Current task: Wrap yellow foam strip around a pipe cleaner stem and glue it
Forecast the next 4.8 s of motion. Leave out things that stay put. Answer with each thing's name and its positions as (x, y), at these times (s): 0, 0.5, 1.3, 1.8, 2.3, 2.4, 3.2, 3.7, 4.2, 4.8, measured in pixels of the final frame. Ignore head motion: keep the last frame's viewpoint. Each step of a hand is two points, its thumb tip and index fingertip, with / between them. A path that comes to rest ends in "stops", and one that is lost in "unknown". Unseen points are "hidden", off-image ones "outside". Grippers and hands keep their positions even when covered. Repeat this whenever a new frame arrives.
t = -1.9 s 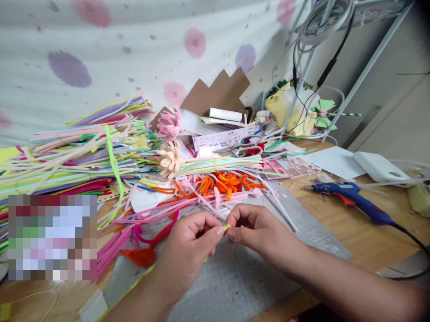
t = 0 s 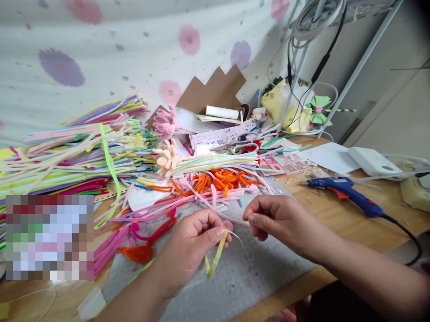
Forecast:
yellow foam strip with thin white stem: (222, 240) (217, 245) (215, 238) (221, 217) (215, 213) (216, 213) (208, 210) (209, 215) stops
blue hot glue gun: (345, 191) (345, 191) (345, 191) (345, 191) (340, 188) (340, 188) (279, 215) (279, 220) (278, 220) (331, 188)
left hand: (226, 227)/(226, 235) (228, 227)/(220, 235) (222, 222)/(218, 230) (221, 219)/(219, 227) (211, 214)/(212, 221) (212, 214)/(212, 222) (204, 212)/(206, 218) (206, 214)/(206, 224) stops
right hand: (245, 218)/(246, 226) (242, 223)/(251, 249) (229, 228)/(227, 230) (235, 213)/(235, 219) unknown

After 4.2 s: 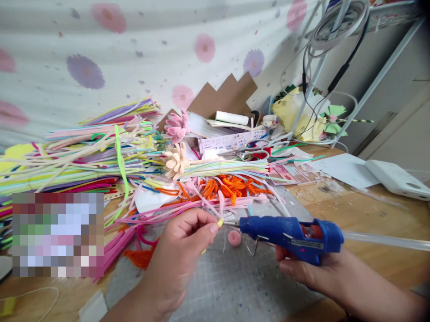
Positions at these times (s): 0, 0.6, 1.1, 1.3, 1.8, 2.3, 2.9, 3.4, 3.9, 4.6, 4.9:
yellow foam strip with thin white stem: (220, 223) (223, 224) (233, 237) (234, 240) stops
blue hot glue gun: (298, 239) (351, 204) (349, 208) stops
left hand: (216, 223)/(217, 232) (218, 225)/(218, 235) (230, 237)/(229, 245) (230, 240)/(228, 249) (232, 239)/(226, 247) (234, 240)/(229, 248) (234, 242)/(230, 250) (233, 241)/(230, 250) (232, 242)/(232, 247) stops
right hand: (278, 264)/(275, 264) (340, 198)/(348, 218) (301, 206)/(294, 211) (247, 232)/(235, 237) (236, 236)/(236, 244) (233, 236)/(238, 242) (235, 234)/(239, 242) (232, 241)/(239, 242) (241, 224)/(244, 241) (234, 242)/(237, 243) (238, 237)/(236, 241)

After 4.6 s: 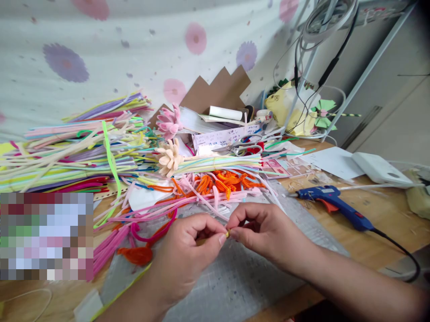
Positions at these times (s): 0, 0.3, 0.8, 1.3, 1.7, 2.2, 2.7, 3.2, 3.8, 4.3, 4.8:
left hand: (227, 236)/(228, 241) (226, 235)/(227, 241) (225, 235)/(223, 239) (226, 234)/(226, 244) (226, 233)/(227, 243) (227, 234)/(226, 245) (228, 234)/(226, 245) (229, 235)/(227, 245) (224, 229)/(224, 237) (224, 230)/(231, 232) (226, 228)/(228, 235)
right hand: (227, 235)/(230, 235) (231, 229)/(229, 234) (248, 198)/(252, 211) (232, 235)/(220, 234) (231, 233)/(231, 239) (229, 236)/(237, 239) (227, 235)/(235, 237) (236, 233)/(240, 236) (228, 227)/(220, 226) (225, 232)/(228, 229) (227, 226)/(229, 229)

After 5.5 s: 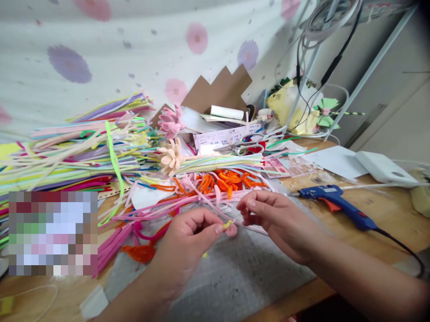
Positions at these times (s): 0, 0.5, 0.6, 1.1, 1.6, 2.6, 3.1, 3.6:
yellow foam strip with thin white stem: (227, 225) (217, 234) (213, 232) (221, 219) (229, 229) (228, 228) (221, 218) (217, 212)
left hand: (225, 224)/(228, 232) (222, 231)/(225, 245) (223, 228)/(227, 240) (219, 217)/(220, 225) (227, 228)/(229, 236) (226, 227)/(223, 235) (217, 216)/(215, 230) (216, 213)/(214, 223)
right hand: (243, 202)/(241, 212) (232, 223)/(232, 231) (240, 209)/(242, 220) (287, 191)/(290, 203) (233, 244)/(240, 234) (232, 229)/(232, 231) (296, 176)/(300, 192) (360, 179)/(359, 181)

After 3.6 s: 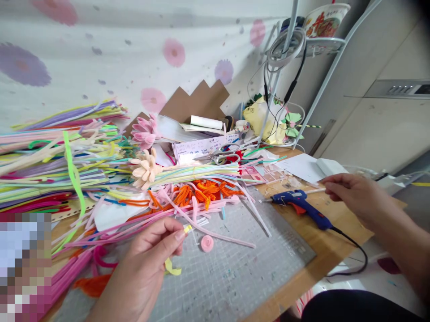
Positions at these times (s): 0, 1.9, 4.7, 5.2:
yellow foam strip with thin white stem: (187, 230) (168, 220) (180, 224) (181, 224)
large silver scissors: (226, 154) (240, 222) hidden (220, 179)
left hand: (187, 231)/(184, 242) (170, 218)/(169, 225) (182, 222)/(180, 227) (184, 222)/(182, 229)
right hand: (318, 186)/(318, 187) (253, 237)/(234, 224) unknown

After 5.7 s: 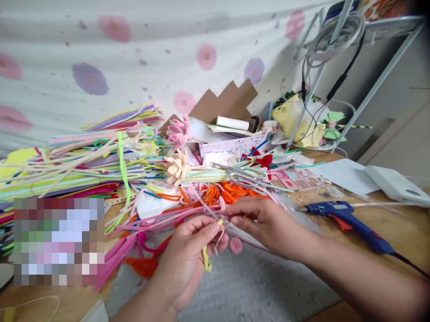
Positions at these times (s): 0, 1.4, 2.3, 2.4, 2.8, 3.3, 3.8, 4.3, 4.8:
yellow foam strip with thin white stem: (220, 223) (235, 239) (186, 228) (187, 225) (242, 252) (217, 226) (234, 241) (241, 249) (235, 244)
left hand: (223, 224)/(222, 230) (235, 240)/(238, 247) (188, 203)/(190, 207) (189, 203)/(191, 208) (242, 246)/(242, 253) (221, 225)/(221, 225) (234, 238)/(236, 243) (242, 250)/(242, 254) (235, 244)/(238, 250)
right hand: (229, 219)/(219, 222) (298, 251)/(290, 248) (262, 231)/(253, 228) (271, 217)/(263, 213) (258, 229)/(254, 214) (236, 251)/(226, 218) (236, 241)/(239, 242) (246, 247)/(248, 255) (252, 227)/(258, 241)

